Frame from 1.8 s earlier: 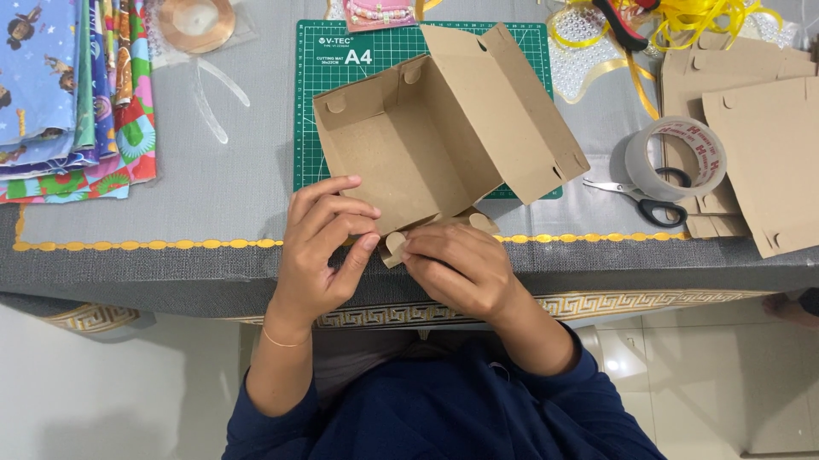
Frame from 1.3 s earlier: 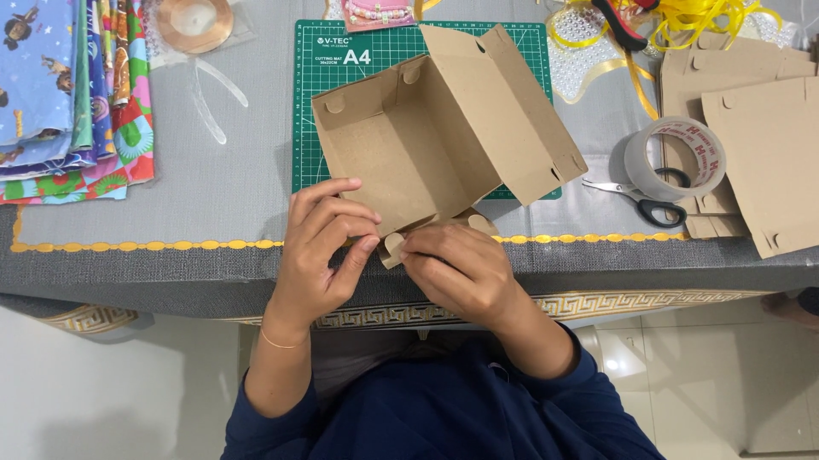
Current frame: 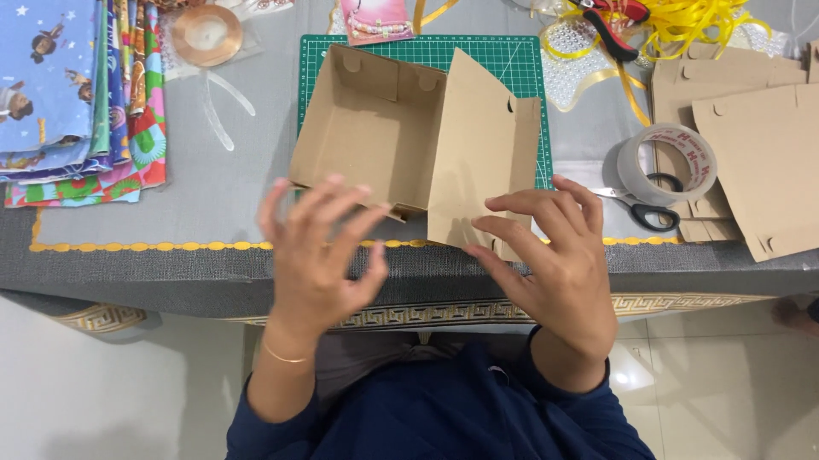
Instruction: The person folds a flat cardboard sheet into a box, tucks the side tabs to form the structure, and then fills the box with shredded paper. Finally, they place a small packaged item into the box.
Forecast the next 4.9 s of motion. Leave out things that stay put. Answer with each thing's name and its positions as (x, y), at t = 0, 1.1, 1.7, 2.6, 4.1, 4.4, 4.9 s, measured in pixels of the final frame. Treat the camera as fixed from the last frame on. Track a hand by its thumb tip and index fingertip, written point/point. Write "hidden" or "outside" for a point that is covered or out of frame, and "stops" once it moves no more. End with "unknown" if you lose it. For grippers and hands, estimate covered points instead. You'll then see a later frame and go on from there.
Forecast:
brown cardboard box with lid: (420, 147) (410, 164) (405, 161) (393, 157) (403, 139) (390, 141) (382, 152)
left hand: (378, 238)/(384, 207) (389, 238)/(397, 250) (396, 231)/(400, 242) (396, 240)/(405, 243) (390, 160)/(395, 152) (472, 198)/(469, 210) (473, 247)/(475, 248)
right hand: (469, 238)/(482, 228) (410, 224)/(402, 225) (411, 226)/(403, 224) (417, 224)/(403, 230) (499, 168)/(503, 178) (499, 187)/(508, 192) (513, 219)/(496, 230)

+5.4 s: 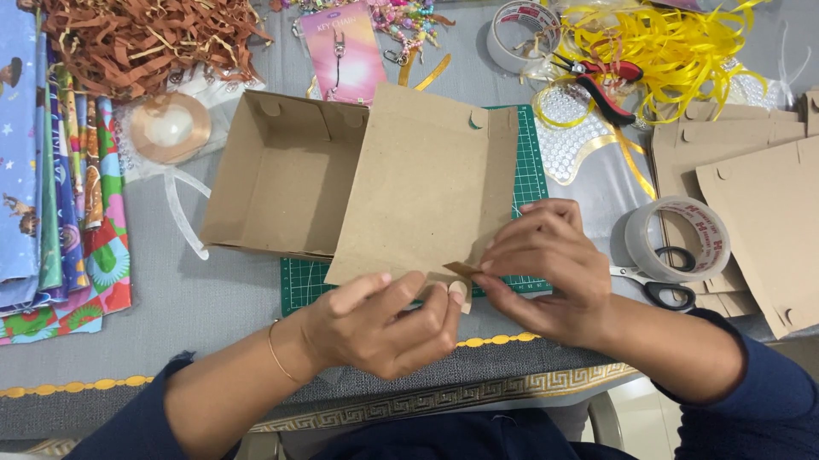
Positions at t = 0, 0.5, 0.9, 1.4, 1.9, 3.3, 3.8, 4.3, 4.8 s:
brown cardboard box with lid: (358, 189) (361, 187) (359, 184) (356, 173) (351, 172) (425, 147) (487, 136) (498, 137) (505, 135)
left hand: (460, 290)/(447, 306) (456, 286)/(442, 302) (459, 291)/(448, 295) (438, 298)/(452, 284) (270, 139)/(272, 164) (328, 213)/(340, 210) (426, 242)/(425, 211) (425, 244)/(414, 255) (419, 238)/(423, 241)
right hand: (473, 275)/(490, 270) (472, 279)/(472, 282) (456, 318)/(468, 282) (487, 251)/(467, 262) (491, 187)/(516, 142) (495, 233)/(479, 224) (445, 223)/(443, 216) (468, 205)/(469, 212) (437, 215)/(438, 215)

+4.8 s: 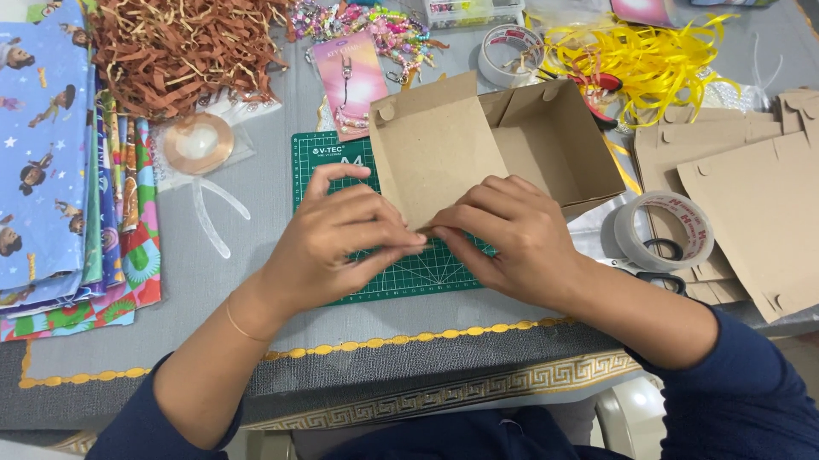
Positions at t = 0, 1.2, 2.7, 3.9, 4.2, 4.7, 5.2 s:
brown cardboard box with lid: (493, 151) (490, 158) (490, 155) (410, 188) stops
left hand: (418, 244)/(422, 247) (408, 237)/(404, 242) (430, 252)/(417, 250) (366, 186)/(353, 171) (362, 181)/(355, 168) (305, 159)/(283, 120) (278, 76)/(182, 26)
right hand: (435, 224)/(436, 224) (443, 264)/(428, 252) (447, 244)/(433, 251) (460, 197)/(469, 221) (456, 193)/(472, 233) (500, 135)/(514, 184) (270, 95)/(246, 37)

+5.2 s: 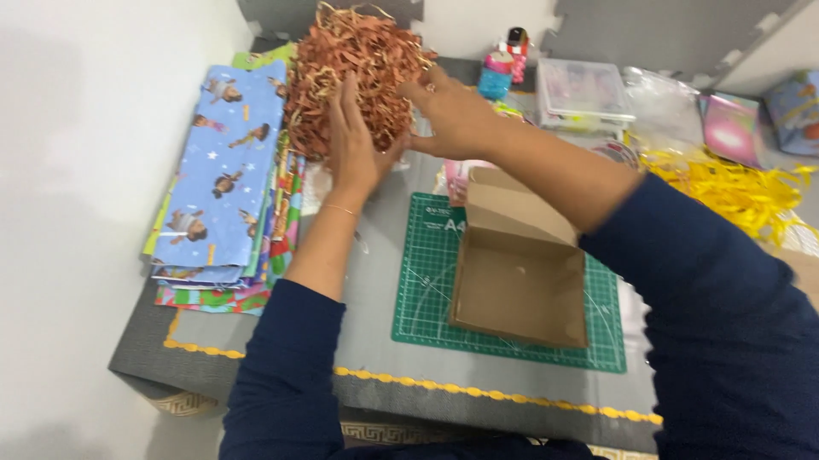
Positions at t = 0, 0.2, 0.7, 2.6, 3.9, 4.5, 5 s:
handful of reddish-brown shredded paper: hidden (377, 94) (389, 90) (519, 136) (517, 272) (512, 284) (495, 279)
left hand: (413, 128)/(352, 76) (414, 130)/(353, 74) (389, 135)/(372, 102) (381, 149)/(377, 123) (409, 206)/(418, 195) (376, 184)/(386, 175) (380, 181)/(383, 167)
right hand: (404, 143)/(398, 93) (385, 126)/(366, 80) (407, 78)/(391, 82) (668, 110)/(625, 95) (521, 217)/(497, 213) (467, 248)/(457, 251) (519, 265)/(520, 256)

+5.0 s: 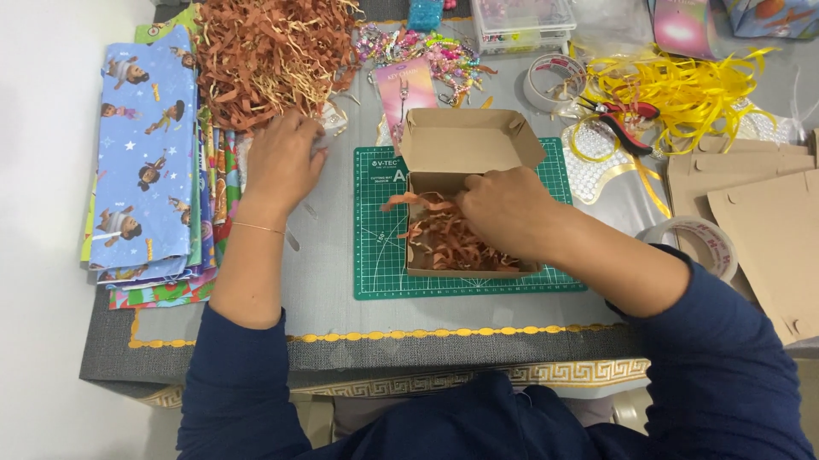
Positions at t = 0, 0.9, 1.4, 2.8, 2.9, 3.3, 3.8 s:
handful of reddish-brown shredded paper: (454, 236) (480, 244) stops
handful of tan and brown shredded paper: hidden (308, 117) (298, 134) (500, 197) (482, 210) (454, 229) (452, 223)
left hand: (320, 154)/(319, 139) (303, 129)/(274, 77) (332, 137)/(310, 111) (304, 132)/(304, 114) (308, 134)/(301, 102) (390, 217)/(382, 178) (450, 259)/(439, 249)
right hand: (473, 218)/(474, 209) (321, 128)/(306, 114) (296, 135)/(329, 144) (547, 171)/(481, 180) (521, 192)/(469, 175) (488, 227)/(478, 231) (478, 241)/(454, 210)

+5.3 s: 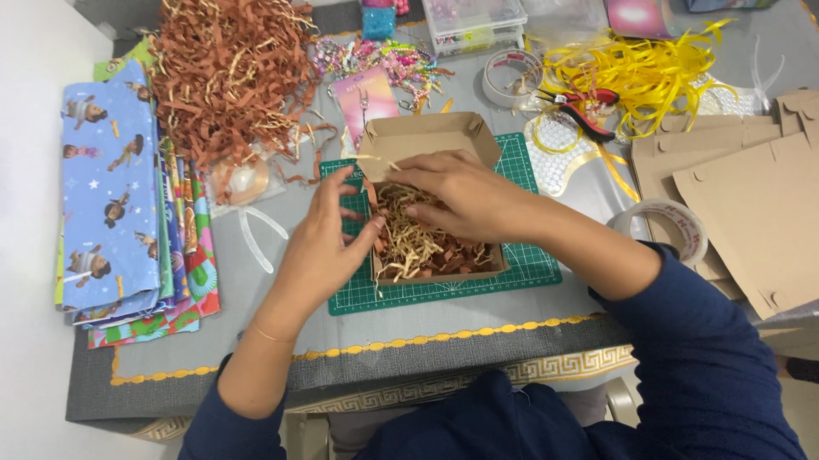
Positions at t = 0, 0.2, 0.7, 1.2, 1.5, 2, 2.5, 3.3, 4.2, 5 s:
handful of reddish-brown shredded paper: (454, 253) (456, 255) (443, 261) (440, 258) (452, 253) (454, 246) (448, 264) (435, 242) (441, 243) (449, 232)
left hand: (377, 222)/(348, 170) (376, 224)/(351, 162) (368, 203)/(343, 158) (365, 191)/(362, 194) (380, 206)/(368, 183) (396, 243)/(387, 227) (418, 270)/(404, 247) (420, 279)/(398, 283) (435, 298)/(398, 265) (435, 278)/(400, 237)
right hand: (410, 208)/(394, 180) (414, 216)/(405, 218) (434, 253)/(430, 240) (431, 252)/(428, 241) (437, 234)/(426, 229) (476, 239)/(476, 247) (418, 238)/(406, 228) (427, 264)/(428, 252) (433, 258)/(442, 255) (465, 211)/(461, 206)

